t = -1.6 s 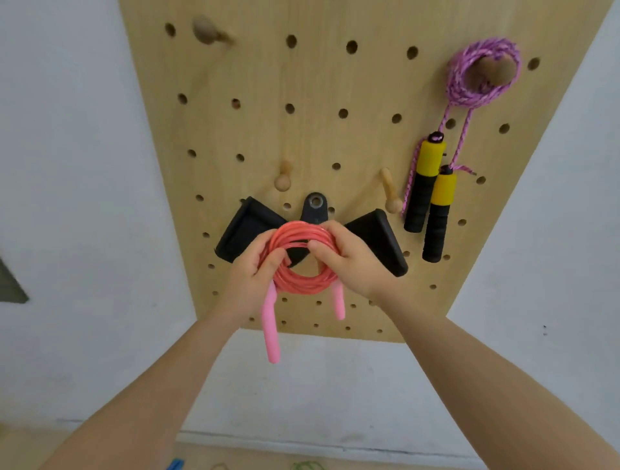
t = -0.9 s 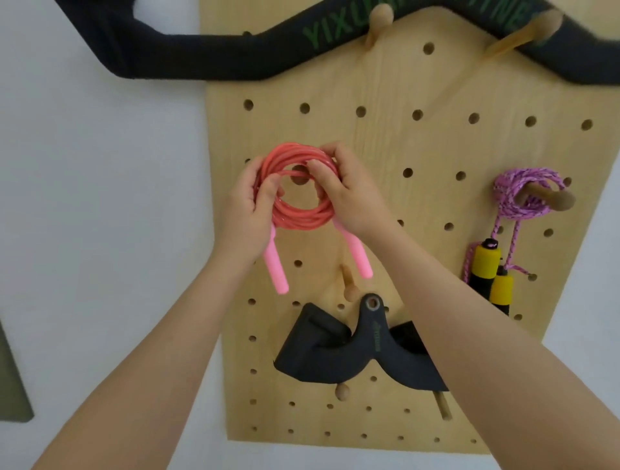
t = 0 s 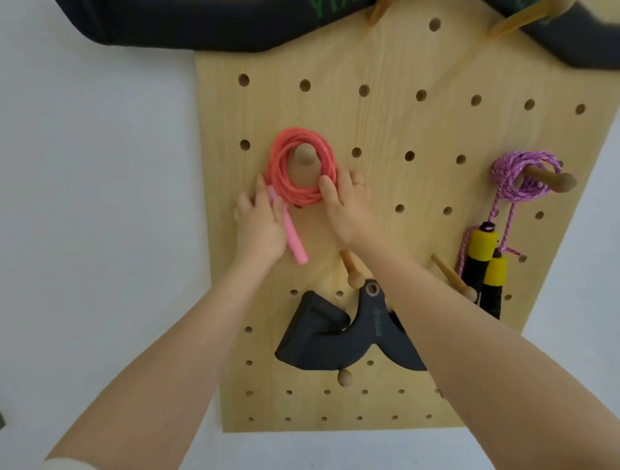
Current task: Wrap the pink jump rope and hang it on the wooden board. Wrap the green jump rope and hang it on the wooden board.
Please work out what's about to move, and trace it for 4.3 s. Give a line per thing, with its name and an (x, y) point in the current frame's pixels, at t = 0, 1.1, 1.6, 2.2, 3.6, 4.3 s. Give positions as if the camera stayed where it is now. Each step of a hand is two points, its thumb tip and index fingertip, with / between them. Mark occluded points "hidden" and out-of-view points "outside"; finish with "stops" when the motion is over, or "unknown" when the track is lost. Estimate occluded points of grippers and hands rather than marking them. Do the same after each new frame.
left hand: (276, 192)/(258, 170) outside outside outside outside outside
right hand: (325, 175)/(327, 168) outside outside outside outside outside

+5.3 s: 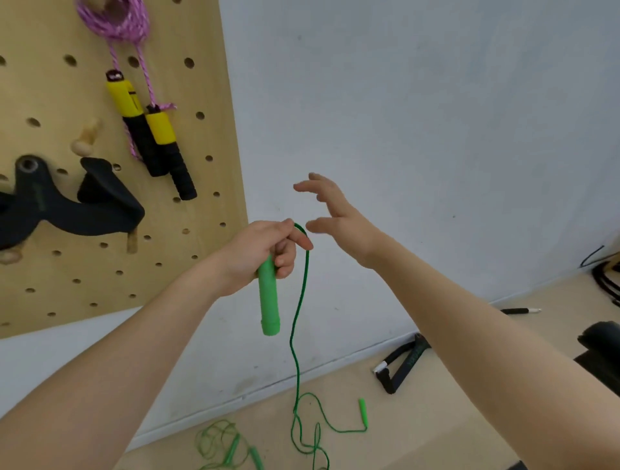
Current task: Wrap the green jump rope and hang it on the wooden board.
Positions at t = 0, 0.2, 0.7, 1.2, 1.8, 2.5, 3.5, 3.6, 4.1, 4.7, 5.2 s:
thick green jump rope with bright handles: (294, 300) (266, 293) (205, 311) (165, 354) (144, 369) (136, 335) (281, 314) (293, 313) (259, 339) (304, 333) (273, 366)
left hand: (293, 219)/(310, 249) (271, 237)/(294, 259) (198, 239)/(203, 183) (132, 339)/(194, 303) (153, 314)/(208, 339) (164, 301)/(173, 325) (265, 247)/(300, 292) (272, 241)/(298, 291) (243, 264)/(240, 244) (288, 268)/(323, 265) (274, 305)/(283, 297)
right hand: (310, 225)/(292, 197) (279, 244)/(266, 245) (219, 309)/(225, 328) (209, 304)/(205, 324) (214, 266)/(222, 280) (162, 276)/(167, 282) (286, 247)/(297, 253) (289, 251)/(295, 275) (298, 357)/(291, 362) (300, 319)/(307, 343) (304, 298)/(312, 311)

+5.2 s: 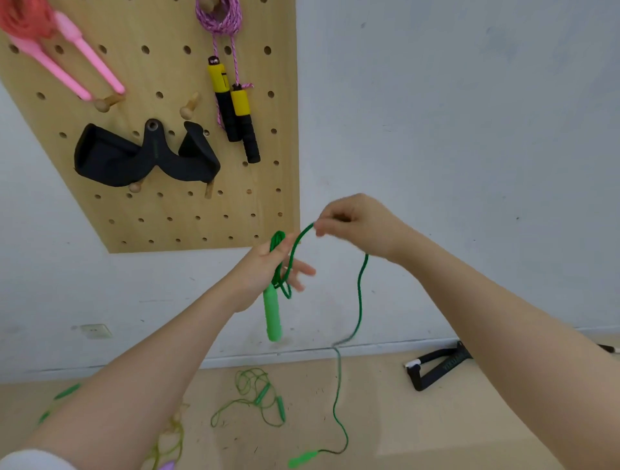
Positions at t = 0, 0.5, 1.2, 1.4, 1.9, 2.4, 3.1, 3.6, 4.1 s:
thick green jump rope with bright handles: (283, 266) (297, 250) (314, 264) (321, 262) (311, 237) (296, 259) (281, 243) (323, 267) (281, 280)
left hand: (294, 233)/(306, 235) (265, 203)/(271, 231) (288, 213)/(323, 253) (318, 229)/(336, 245) (289, 195)/(318, 219) (306, 239)/(310, 250) (298, 228)/(299, 230) (328, 234)/(332, 264) (290, 253)/(296, 280)
right hand: (313, 225)/(318, 236) (315, 221)/(293, 232) (322, 209)/(320, 248) (322, 211)/(334, 241) (325, 204)/(329, 245) (304, 271)/(324, 277) (287, 296)/(309, 304) (309, 260)/(315, 277) (292, 268)/(308, 273)

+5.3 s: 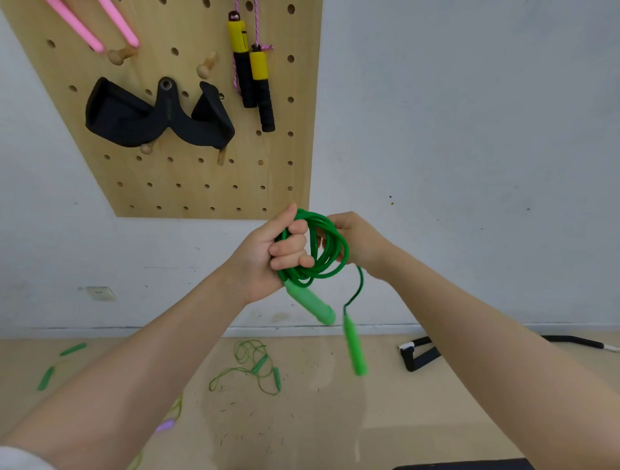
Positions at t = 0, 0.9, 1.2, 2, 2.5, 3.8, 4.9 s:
thick green jump rope with bright handles: (316, 252) (324, 261) (309, 243) (315, 233) (291, 249) (316, 236) (289, 191)
left hand: (300, 202)/(298, 232) (319, 224)/(305, 248) (307, 212)/(282, 228) (303, 218)/(308, 220) (280, 239)/(268, 245) (314, 212)/(317, 211) (285, 176)/(284, 191)
right hand: (315, 233)/(317, 247) (316, 194)/(310, 228) (303, 229)/(290, 228) (320, 207)/(310, 216) (310, 201)/(314, 201) (304, 214)/(293, 195) (281, 179)/(269, 166)

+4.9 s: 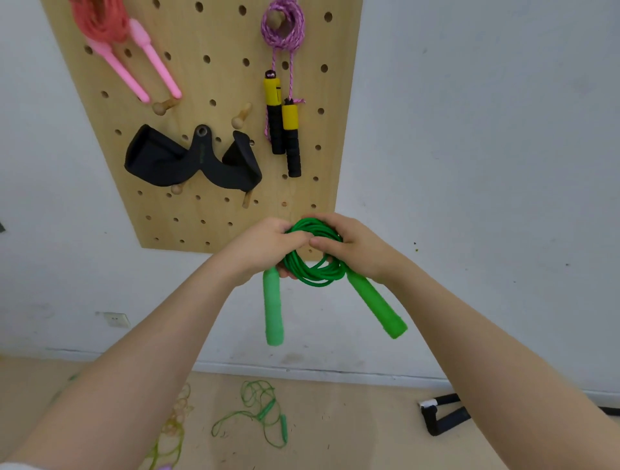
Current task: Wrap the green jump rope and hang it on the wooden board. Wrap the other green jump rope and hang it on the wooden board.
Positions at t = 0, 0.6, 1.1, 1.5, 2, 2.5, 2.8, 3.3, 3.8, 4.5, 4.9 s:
thick green jump rope with bright handles: (316, 256) (227, 101) outside outside outside outside hidden hidden hidden hidden hidden
thin green jump rope with darker handles: (260, 411) (260, 411) (260, 411) (260, 411) (260, 411) (260, 411) (260, 411) (260, 411) (260, 411) (268, 397) (276, 351)
left hand: (312, 234)/(309, 248) (228, 93)/(228, 74) outside outside outside (205, 34)/(208, 12) (221, 160)/(225, 155) (246, 358)/(252, 354) (247, 423)/(249, 410) (258, 387)/(256, 389) (249, 322)/(259, 319)
right hand: (308, 237)/(296, 222) (247, 92)/(253, 77) outside outside outside (246, 35)/(241, 34) (263, 168)/(260, 175) (292, 351)/(284, 351) (286, 432)/(287, 426) (280, 394)/(279, 391) (276, 334)/(275, 333)

